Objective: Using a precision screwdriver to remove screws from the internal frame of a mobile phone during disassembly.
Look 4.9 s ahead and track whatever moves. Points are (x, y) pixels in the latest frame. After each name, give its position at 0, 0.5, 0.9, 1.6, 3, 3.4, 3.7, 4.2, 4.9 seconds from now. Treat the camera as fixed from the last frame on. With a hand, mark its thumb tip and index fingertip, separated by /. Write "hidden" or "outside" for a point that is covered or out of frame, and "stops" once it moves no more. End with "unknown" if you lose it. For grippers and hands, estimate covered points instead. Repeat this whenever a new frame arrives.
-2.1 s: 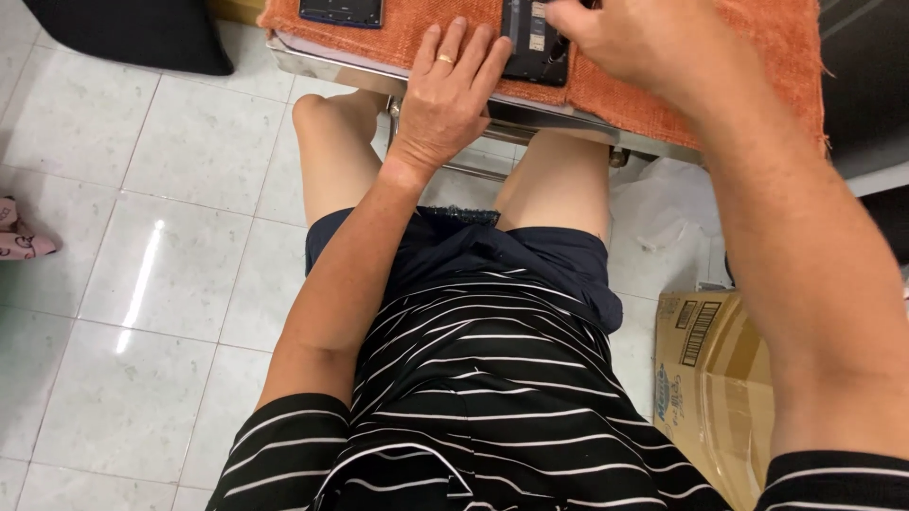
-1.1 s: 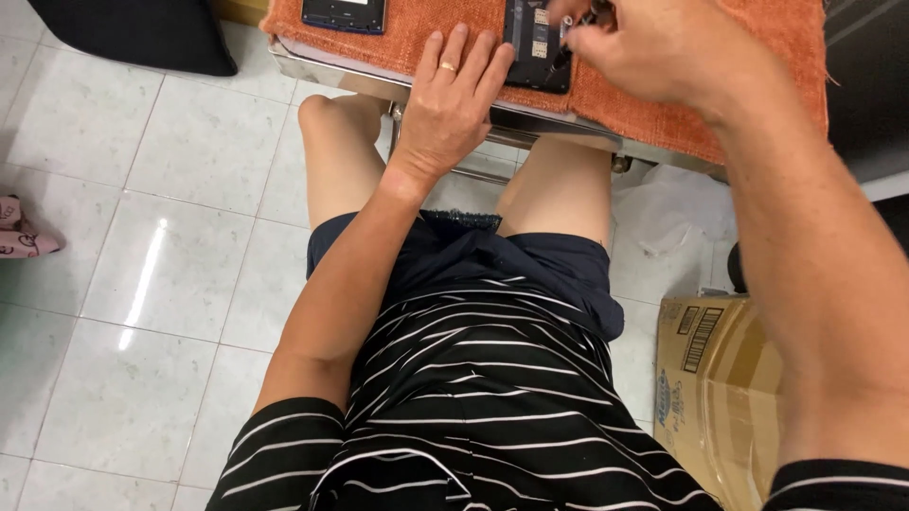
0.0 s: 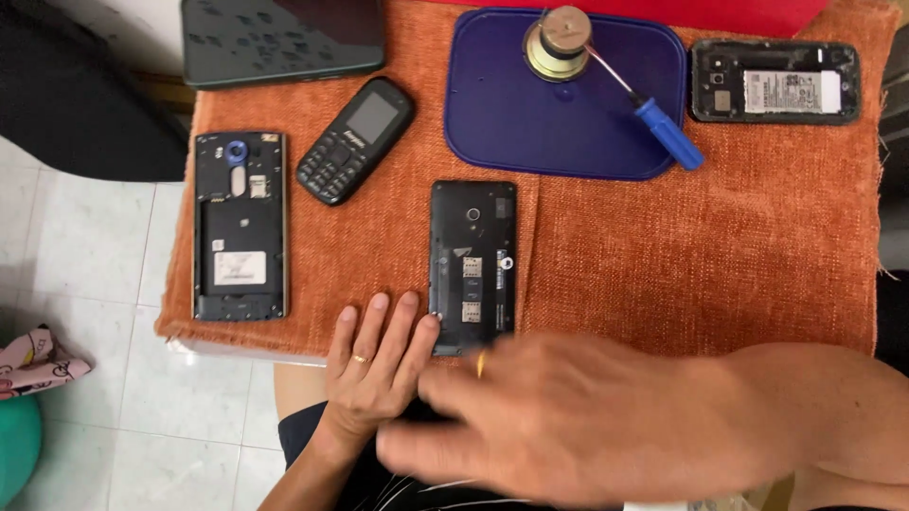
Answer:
left hand: (427, 336)/(435, 319) (428, 353)/(433, 318) (429, 347)/(435, 316) (434, 320)/(427, 315) (426, 322)/(423, 318) (428, 321)/(425, 316) (429, 314)/(423, 318) (428, 318)/(424, 318) (428, 323)/(427, 317)
right hand: (428, 436)/(387, 435) (458, 389)/(425, 366) (463, 415)/(412, 435) (533, 372)/(498, 322) (558, 408)/(481, 369) (500, 421)/(483, 376) (540, 437)/(504, 378) (534, 390)/(467, 368) (517, 381)/(454, 366)

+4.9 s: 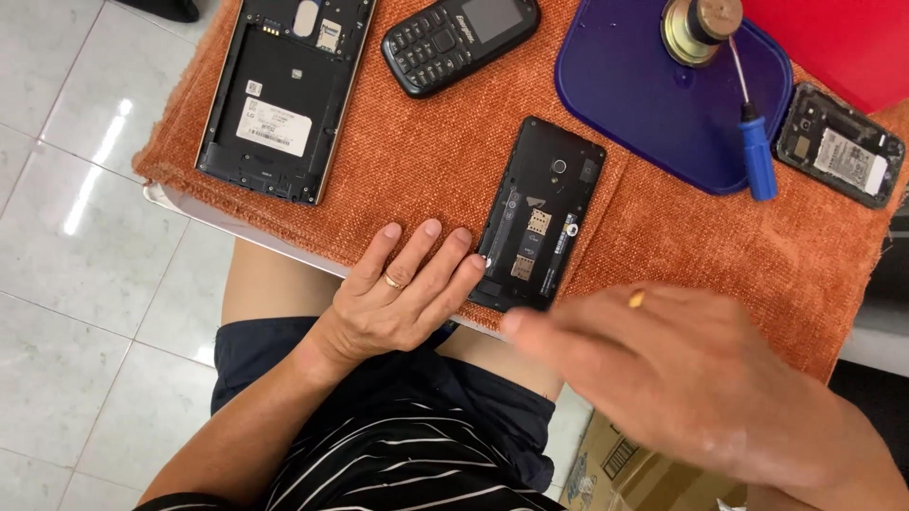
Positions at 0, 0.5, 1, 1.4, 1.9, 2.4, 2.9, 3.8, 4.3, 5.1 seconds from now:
black precision screwdriver: hidden (547, 318) (573, 349) (552, 316) (709, 31) (670, 43) (633, 150) (580, 304) stops
tiny screw: hidden hidden hidden hidden (606, 24) (577, 27) (539, 134) (485, 282) stops
left hand: (469, 265)/(481, 258) (475, 259)/(481, 254) (467, 279)/(477, 258) (467, 276)/(476, 258) (464, 280)/(472, 254) (464, 283)/(472, 254) (475, 270)/(478, 255) (446, 284)/(466, 253) (458, 313)/(463, 279) (487, 302)/(475, 267)
right hand: (561, 349)/(514, 316) (549, 354)/(550, 296) (543, 355)/(501, 336) (589, 374)/(544, 324) (713, 15)/outside (665, 31)/outside (694, 137)/(703, 140) (587, 291)/(628, 255) (585, 296)/(631, 255) (582, 300)/(640, 256)

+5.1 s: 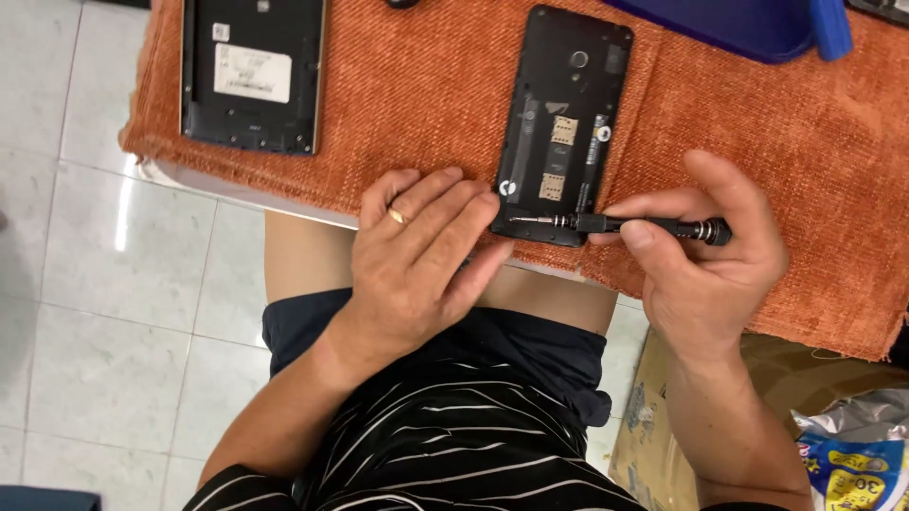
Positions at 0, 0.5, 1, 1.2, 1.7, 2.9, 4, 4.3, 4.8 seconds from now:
black precision screwdriver: (622, 224) (647, 217) (784, 101) (771, 47) (722, 129) (681, 130) (696, 131) (715, 128) (656, 124)
tiny screw: (511, 219) (543, 200) hidden hidden hidden (547, 89) (546, 83) (569, 79) (497, 98)
left hand: (515, 236)/(495, 199) (549, 194)/(546, 177) (551, 77)/(552, 40) (534, 95)/(526, 79) (526, 80)/(551, 103) (533, 70)/(558, 82) (529, 62)/(550, 125) (539, 80)/(571, 110) (435, 82)/(437, 137)
right hand: (624, 219)/(690, 153) (640, 221)/(716, 154) (844, 94)/(807, 82) (855, 18)/(796, 29) (758, 122)/(721, 111) (659, 133)/(752, 65) (706, 129)/(812, 49) (720, 128)/(841, 39) (653, 112)/(732, 25)

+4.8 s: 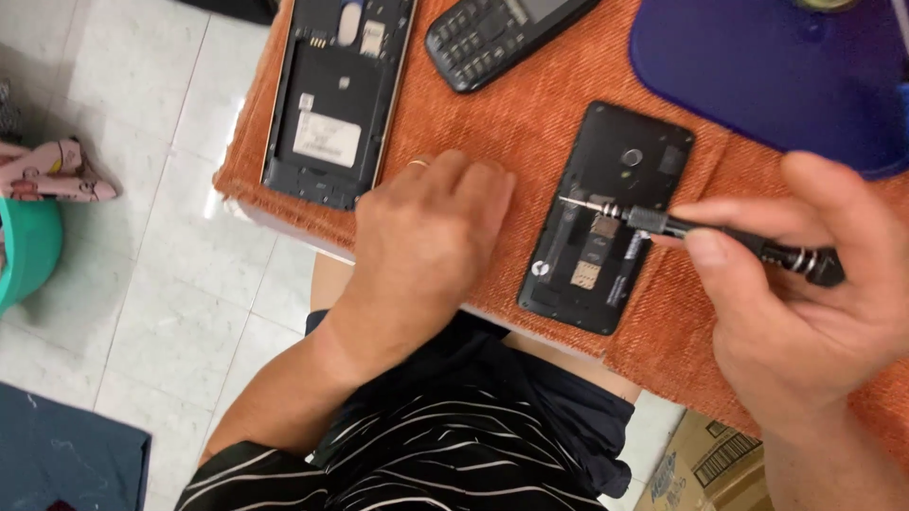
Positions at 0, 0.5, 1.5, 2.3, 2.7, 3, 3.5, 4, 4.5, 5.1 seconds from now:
black precision screwdriver: (702, 233) (619, 196) (639, 208) (655, 219) (652, 222) (647, 225) (649, 232) (631, 227) (606, 217) (679, 274)
tiny screw: (536, 193) (482, 193) (503, 192) (497, 204) (502, 212) (501, 212) (513, 221) (506, 218) (494, 206) (550, 251)
left hand: (484, 161)/(478, 211) (463, 192)/(455, 187) (509, 200)/(485, 181) (492, 199)/(483, 205) (488, 207)/(477, 211) (488, 207)/(477, 211) (498, 219)/(481, 205) (476, 219)/(459, 206) (475, 220)/(459, 212) (476, 239)/(467, 235)
right hand: (702, 218)/(795, 156) (618, 170)/(667, 98) (642, 196)/(708, 116) (662, 206)/(740, 121) (661, 217)/(737, 121) (647, 219)/(721, 129) (646, 227)/(717, 132) (623, 224)/(692, 132) (603, 207)/(648, 130) (699, 282)/(670, 249)

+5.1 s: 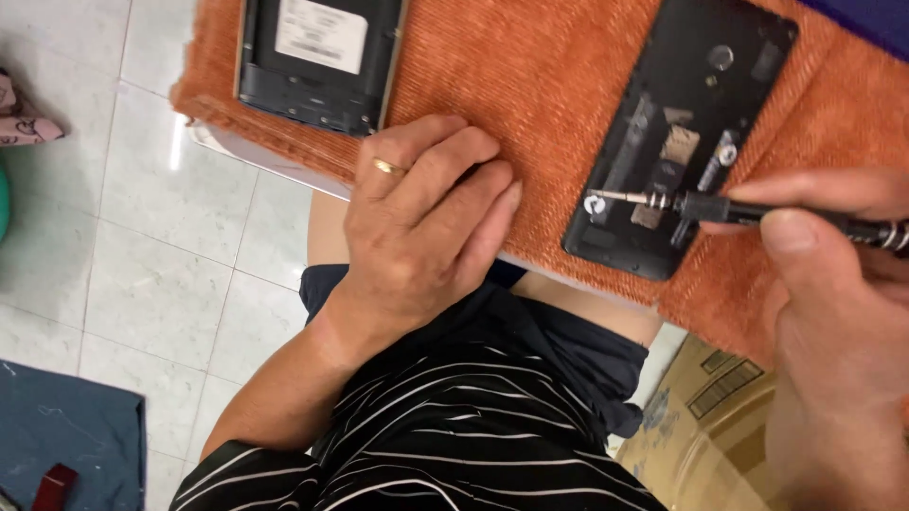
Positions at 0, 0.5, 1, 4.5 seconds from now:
black precision screwdriver: (753, 214) (725, 272) (716, 270) (651, 247)
tiny screw: (591, 192) (582, 242) (575, 241) hidden
left hand: (521, 176)/(509, 172) (549, 263)/(546, 223) (561, 271)/(562, 237) (547, 320)/(530, 250)
right hand: (777, 223)/(745, 184) (741, 260)/(863, 202) (725, 258)/(839, 198) (628, 270)/(606, 225)

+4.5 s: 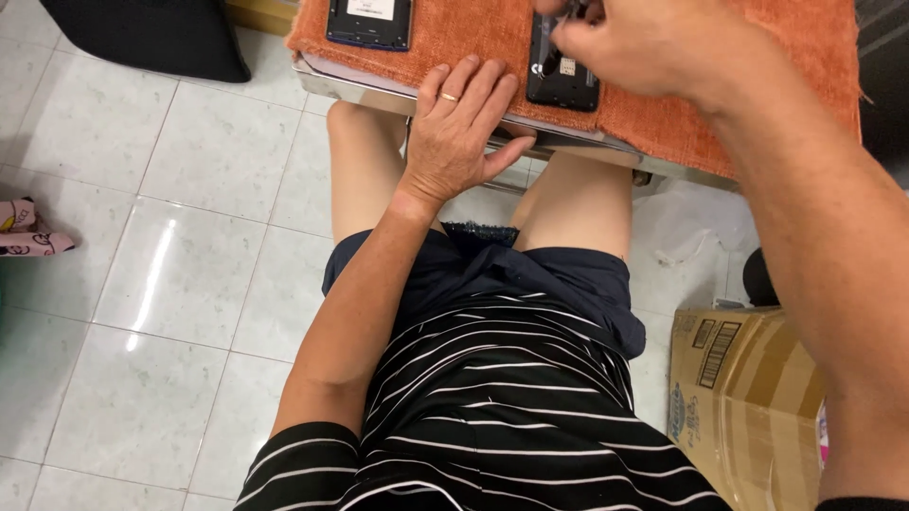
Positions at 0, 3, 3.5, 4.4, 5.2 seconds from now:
black precision screwdriver: (571, 17) (540, 44) (541, 45) stops
left hand: (536, 134)/(513, 78) (529, 135)/(533, 69) (531, 136)/(524, 84) stops
right hand: (564, 30)/(548, 26) (556, 36)/(585, 63) (554, 24)/outside (540, 24)/(575, 37) unknown

